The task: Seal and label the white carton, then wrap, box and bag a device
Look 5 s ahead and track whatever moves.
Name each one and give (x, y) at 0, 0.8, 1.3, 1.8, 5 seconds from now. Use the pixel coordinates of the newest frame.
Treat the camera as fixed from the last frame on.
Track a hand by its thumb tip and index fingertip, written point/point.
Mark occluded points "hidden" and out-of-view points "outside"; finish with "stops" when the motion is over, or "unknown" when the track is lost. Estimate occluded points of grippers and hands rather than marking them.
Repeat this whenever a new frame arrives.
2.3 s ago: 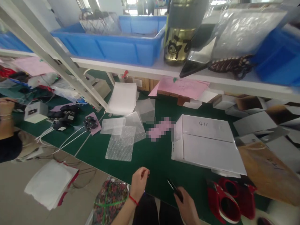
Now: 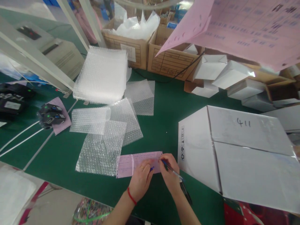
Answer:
blue pen: (172, 170) (171, 160) (170, 161) (171, 161) hidden

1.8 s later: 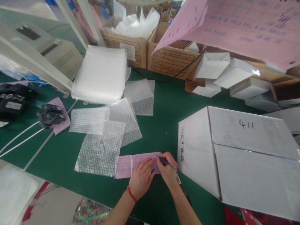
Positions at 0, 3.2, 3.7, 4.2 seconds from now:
pink paper slip: (138, 164) hidden outside outside

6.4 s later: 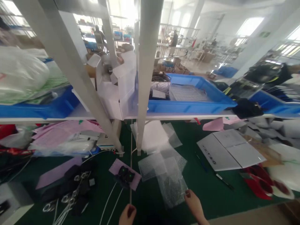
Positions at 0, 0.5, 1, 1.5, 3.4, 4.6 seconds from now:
pink paper slip: (125, 174) (125, 174) (137, 187) (147, 186) stops
black device with white cable: (125, 176) (125, 175) (139, 187) (168, 194) (257, 190) (267, 200)
large bubble wrap bag: (172, 186) (176, 188) (176, 185) (192, 164) (223, 162) (223, 162)
right hand: (184, 195)/(183, 194) (177, 202)/(174, 203) (179, 196)/(168, 184) (191, 174)/(184, 166) outside/(274, 170) outside/(268, 179)

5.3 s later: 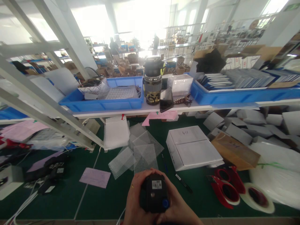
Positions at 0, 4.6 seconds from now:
black device with white cable: (155, 193) (108, 200)
left hand: (161, 201)/(150, 174) (102, 196)/(109, 194)
right hand: outside/(153, 171) (110, 205)/(116, 215)

